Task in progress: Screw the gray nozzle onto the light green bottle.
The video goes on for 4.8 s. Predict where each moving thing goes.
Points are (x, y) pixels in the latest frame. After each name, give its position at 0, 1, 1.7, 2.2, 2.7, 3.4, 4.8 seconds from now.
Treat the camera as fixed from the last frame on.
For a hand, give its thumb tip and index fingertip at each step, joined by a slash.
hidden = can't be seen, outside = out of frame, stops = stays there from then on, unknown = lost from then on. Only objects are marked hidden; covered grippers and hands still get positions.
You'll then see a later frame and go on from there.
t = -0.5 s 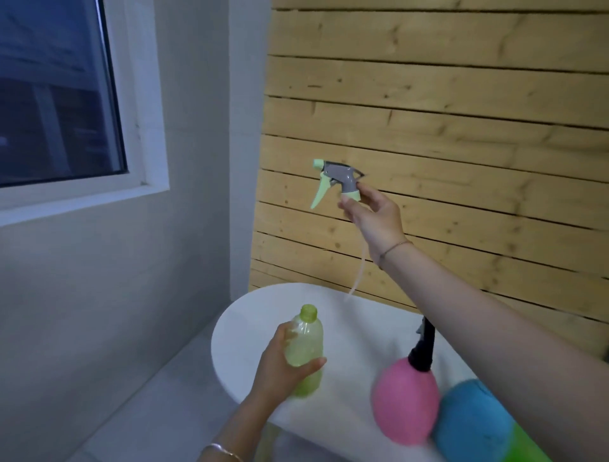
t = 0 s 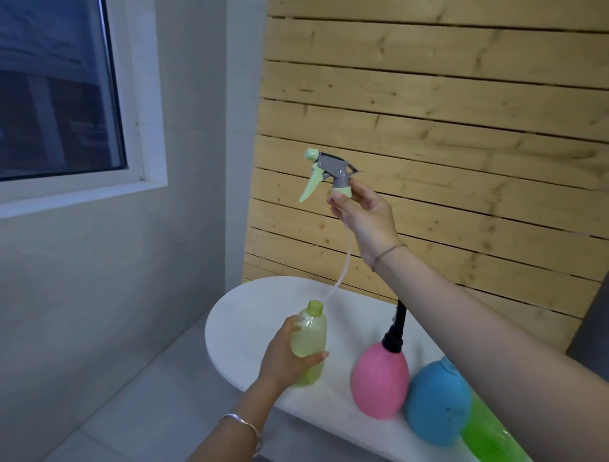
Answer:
gray spray nozzle with light green trigger: (332, 168) (315, 281) (317, 290) stops
left hand: (328, 353)/(305, 318) (334, 356)/(308, 324) (317, 279)/(310, 267) (322, 285)/(318, 283) (323, 285)/(317, 286) (325, 286)/(318, 286) (327, 359)/(310, 332)
right hand: (333, 196)/(342, 183) (313, 303)/(314, 291) (313, 311)/(310, 294) (309, 313)/(313, 299) (309, 316)/(308, 304) (311, 310)/(308, 299) (310, 315)/(310, 305)

